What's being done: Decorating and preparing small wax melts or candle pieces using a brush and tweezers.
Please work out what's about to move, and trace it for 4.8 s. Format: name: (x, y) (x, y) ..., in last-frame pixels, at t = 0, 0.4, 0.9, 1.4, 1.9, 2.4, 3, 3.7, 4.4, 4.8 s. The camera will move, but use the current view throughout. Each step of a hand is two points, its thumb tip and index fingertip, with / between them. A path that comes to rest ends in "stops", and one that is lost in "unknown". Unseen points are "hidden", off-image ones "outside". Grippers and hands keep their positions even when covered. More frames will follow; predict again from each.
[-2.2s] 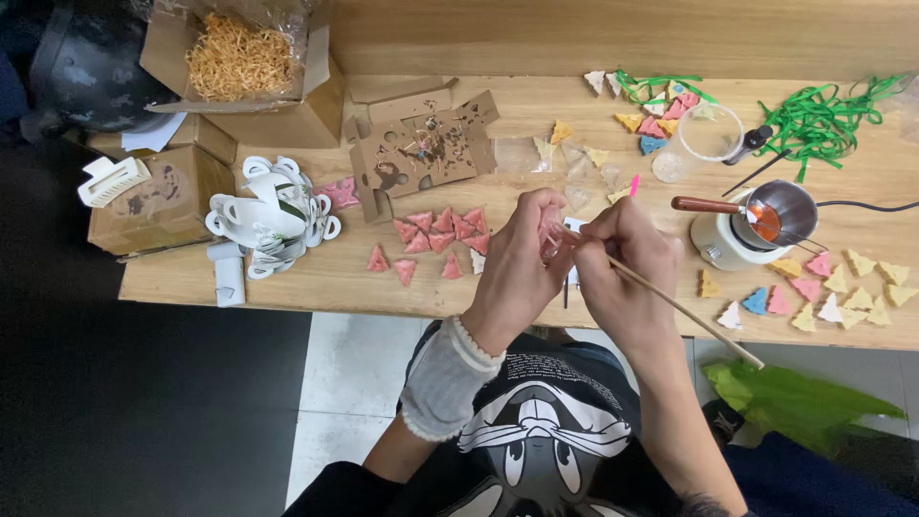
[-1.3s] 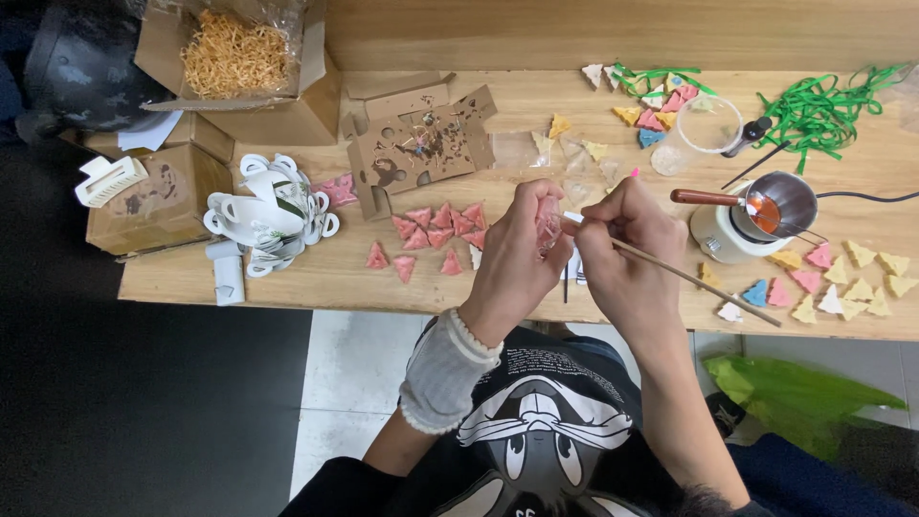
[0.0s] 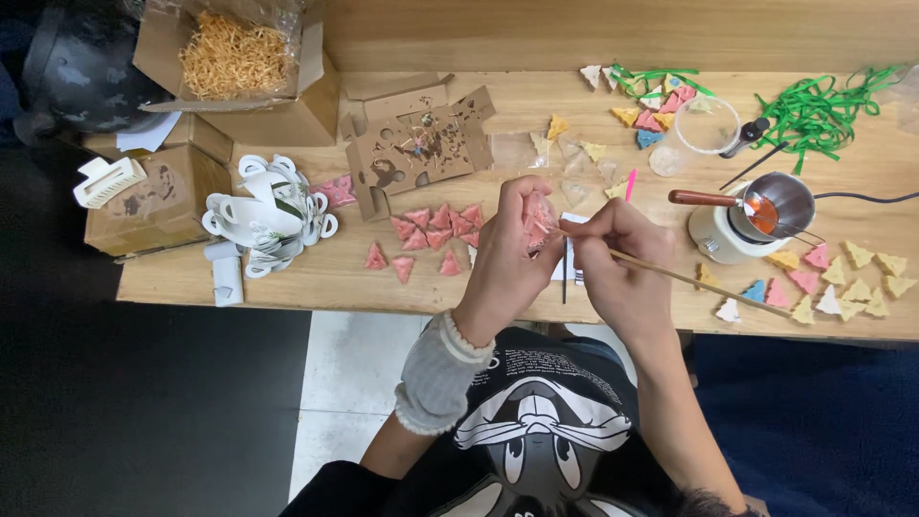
long wooden skewer: (675, 276) (682, 260) (669, 170) (557, 286) (546, 292) (647, 254) (621, 238) (651, 219) (618, 236) (634, 228)
pink tree-shaped wax piece: (537, 221) (481, 232) (432, 252) (442, 244) (460, 244) (511, 220) (518, 219) (512, 219) (520, 219) (520, 218)
small clear mold: (537, 223) (481, 233) (432, 253) (442, 246) (460, 245) (511, 221) (518, 220) (512, 220) (520, 220) (520, 219)
clear plastic cup: (698, 132) (698, 132) (683, 145) (546, 224) (534, 234) stops
left hand: (565, 237)/(543, 186) (519, 243)/(490, 204) (469, 257)/(441, 225) (475, 250)/(452, 215) (496, 260)/(473, 213) (498, 209)/(514, 182) (515, 215)/(527, 188) (502, 213)/(512, 183) (509, 213)/(519, 182) (510, 212)/(521, 180)
right hand: (588, 236)/(576, 239) (639, 185)/(629, 176) (675, 167)/(676, 158) (551, 274)/(544, 257) (543, 280)/(534, 262) (580, 232)/(573, 231) (564, 216)/(564, 226) (597, 205)/(587, 219) (566, 217)/(560, 230) (579, 214)/(570, 228)

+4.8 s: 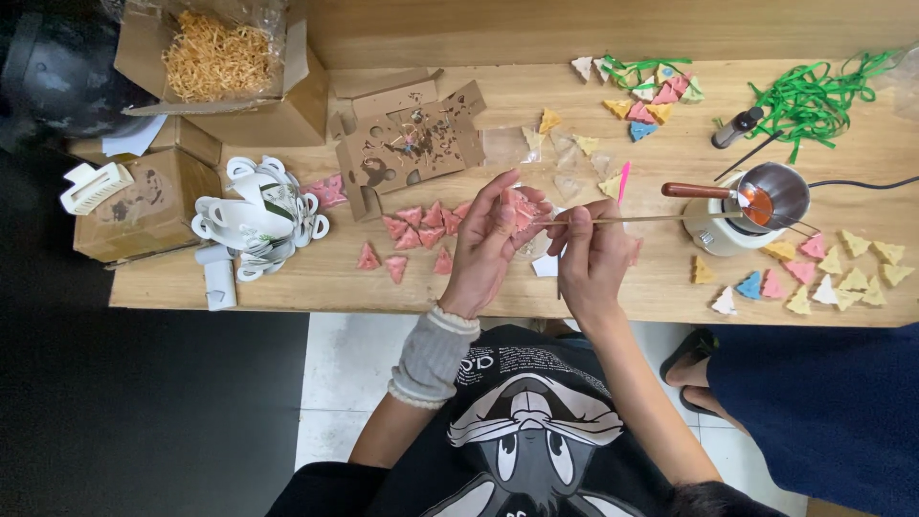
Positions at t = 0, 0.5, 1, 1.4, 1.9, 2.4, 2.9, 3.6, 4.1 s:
long wooden skewer: (636, 220) (604, 226) (618, 236) (618, 230) (617, 230) (615, 229) (649, 200) (627, 241) (631, 246)
pink tree-shaped wax piece: (518, 211) (518, 211) (519, 209) (517, 214) (517, 211) (518, 210) (513, 209) (500, 214) (508, 230)
small clear mold: (518, 213) (518, 212) (519, 211) (517, 215) (517, 212) (518, 212) (513, 210) (500, 215) hidden
left hand: (508, 205)/(519, 172) (504, 203)/(516, 173) (506, 203)/(517, 172) (501, 207)/(512, 171) (499, 205)/(508, 167) (502, 205)/(513, 167) (494, 201)/(501, 167) (489, 207)/(487, 171) (503, 217)/(510, 203)
right hand: (579, 206)/(570, 221) (569, 211)/(563, 225) (561, 214)/(555, 227) (561, 212)/(555, 229) (553, 218)/(547, 234) (544, 218)/(548, 233) (585, 202)/(575, 210) (615, 246)/(625, 263) (569, 278)/(592, 273)

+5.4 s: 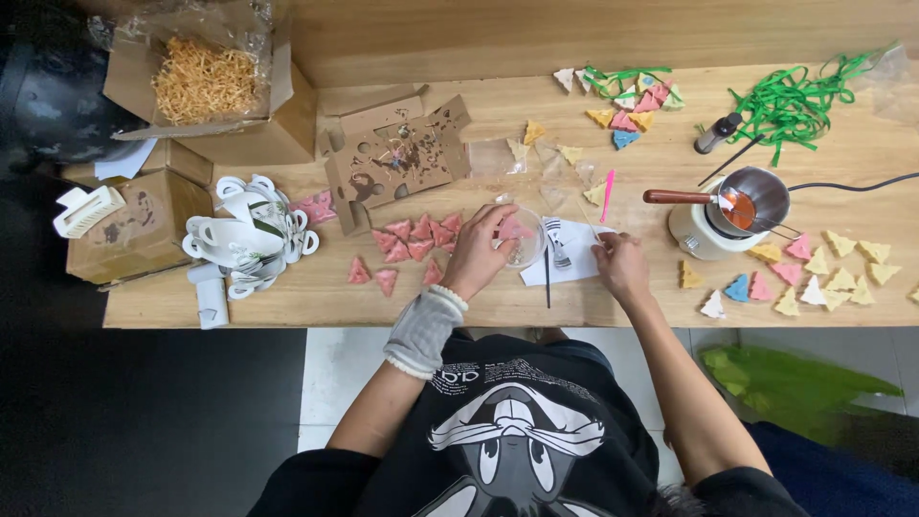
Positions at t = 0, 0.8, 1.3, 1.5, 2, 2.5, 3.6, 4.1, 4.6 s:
pink tree-shaped wax piece: (510, 228) (508, 229) (514, 216) (515, 219) (518, 226) (514, 225) (514, 220) (504, 216) (526, 211)
small clear mold: (510, 230) (508, 230) hidden hidden hidden (514, 225) (514, 221) (504, 217) (525, 213)
small brush with white bristles: (559, 248) (559, 241) (554, 214) (548, 215) (548, 216) (544, 208) (558, 202) (580, 235) hidden
left hand: (516, 244)/(515, 208) (515, 242)/(508, 207) (525, 231)/(518, 200) (532, 233)/(522, 202) (529, 238)/(517, 207) (522, 241)/(505, 184) (516, 233)/(502, 182) (485, 202)/(511, 214) (521, 215)/(533, 225)
right hand: (595, 248)/(601, 238) (573, 258)/(580, 259) (593, 200)/(598, 213) (578, 204)/(588, 221) (581, 204)/(589, 216) (581, 205)/(580, 225) (589, 204)/(581, 223) (587, 231)/(605, 214) (538, 218)/(535, 208)

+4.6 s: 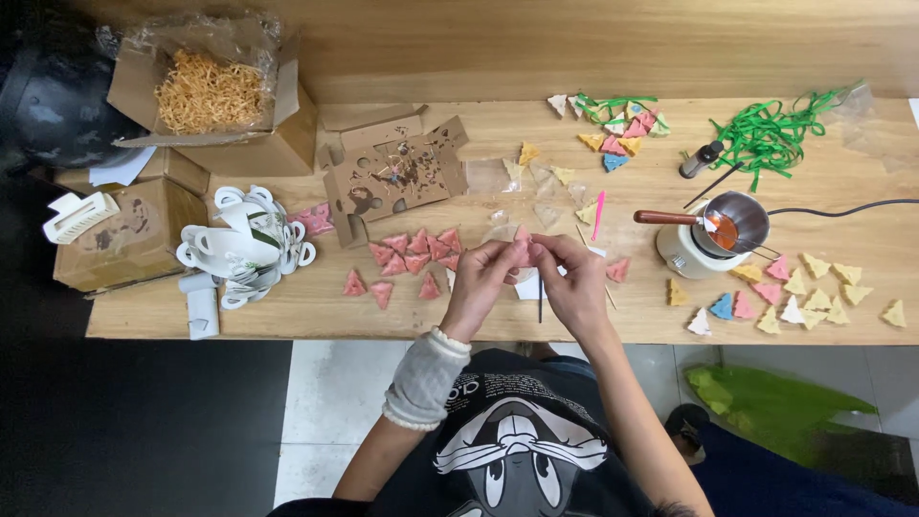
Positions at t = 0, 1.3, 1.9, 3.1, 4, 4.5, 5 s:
left hand: (518, 245)/(529, 254) (517, 248)/(522, 236) (491, 228)/(500, 222) (500, 236)/(502, 227) (503, 238)/(507, 220) (508, 243)/(514, 231) (495, 239)/(505, 225)

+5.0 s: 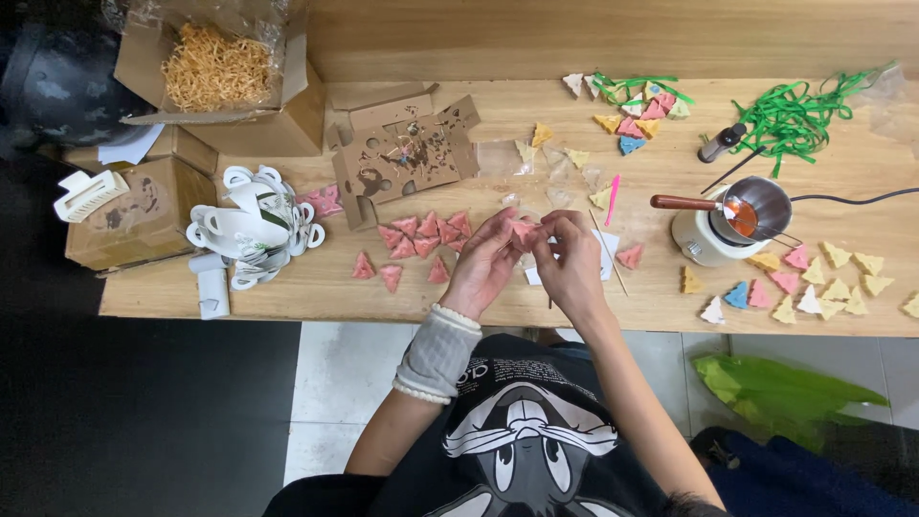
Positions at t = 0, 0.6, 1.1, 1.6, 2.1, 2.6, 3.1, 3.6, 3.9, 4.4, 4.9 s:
long wooden skewer: (607, 253) (607, 253) (607, 253) (607, 253) (607, 253) (607, 253) (613, 255) (701, 292) (651, 319) (622, 310) (671, 285)
pink tree-shaped wax piece: (524, 230) (527, 234) (510, 246) (521, 244) (539, 240) (577, 275) stops
small clear mold: (517, 234) (453, 233) (385, 257) (429, 246) (458, 250) (475, 256) (503, 259) (515, 252) (529, 252) stops
left hand: (503, 224)/(514, 210) (429, 220)/(447, 214) (359, 250)/(371, 246) (409, 243)/(415, 229) (439, 244)/(452, 226) (454, 250)/(465, 234) (474, 247)/(489, 242) (498, 241)/(514, 236) (512, 241)/(529, 233) stops
right hand: (536, 234)/(538, 235) (547, 232)/(546, 234) (550, 238)/(550, 242) (581, 226)/(574, 207) (587, 228)/(576, 234) (573, 275)/(581, 278) (622, 278)/(618, 272) (594, 265)/(597, 265) (550, 262)/(561, 267) (545, 257)/(552, 261) (565, 253)/(571, 258)

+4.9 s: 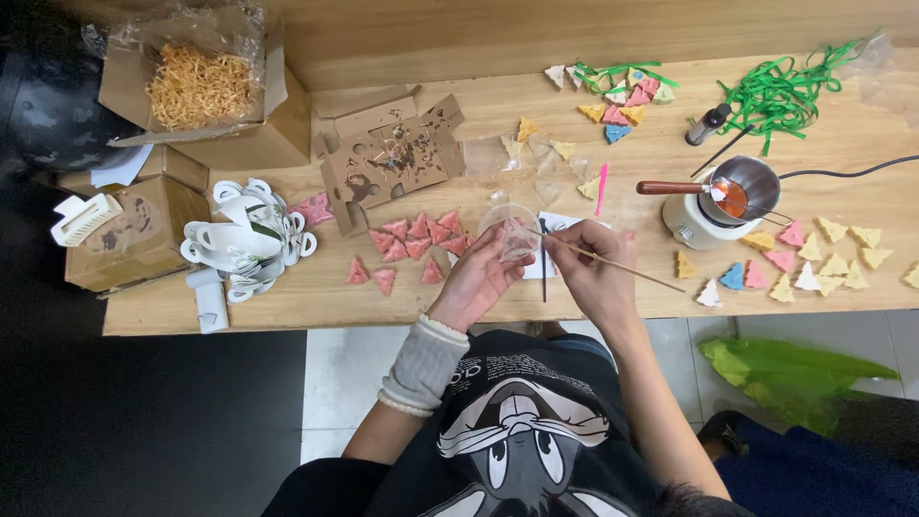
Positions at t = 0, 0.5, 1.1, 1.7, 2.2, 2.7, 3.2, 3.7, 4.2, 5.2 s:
long wooden skewer: (605, 260) (614, 261) (602, 241) (559, 248) (595, 179) (602, 213) (574, 218) (568, 221) (571, 216) (574, 199)
small clear mold: (517, 238) (518, 236) (500, 235) (499, 227) stops
left hand: (498, 236)/(516, 225) (499, 226)/(517, 216) (497, 240)/(500, 214) (510, 237)/(497, 214) (481, 218)/(504, 205) (488, 215)/(512, 206) (490, 214)/(515, 204) (491, 215)/(516, 204) (492, 214)/(516, 203) (511, 240)/(483, 183)
right hand: (547, 241)/(554, 245) (552, 240)/(558, 245) (550, 230)/(555, 228) (553, 247)/(566, 257) (581, 213)/(570, 237) (549, 211)/(545, 207) (536, 212)/(537, 208) (533, 216)/(530, 212) (537, 212)/(533, 212) (574, 228)/(573, 245)

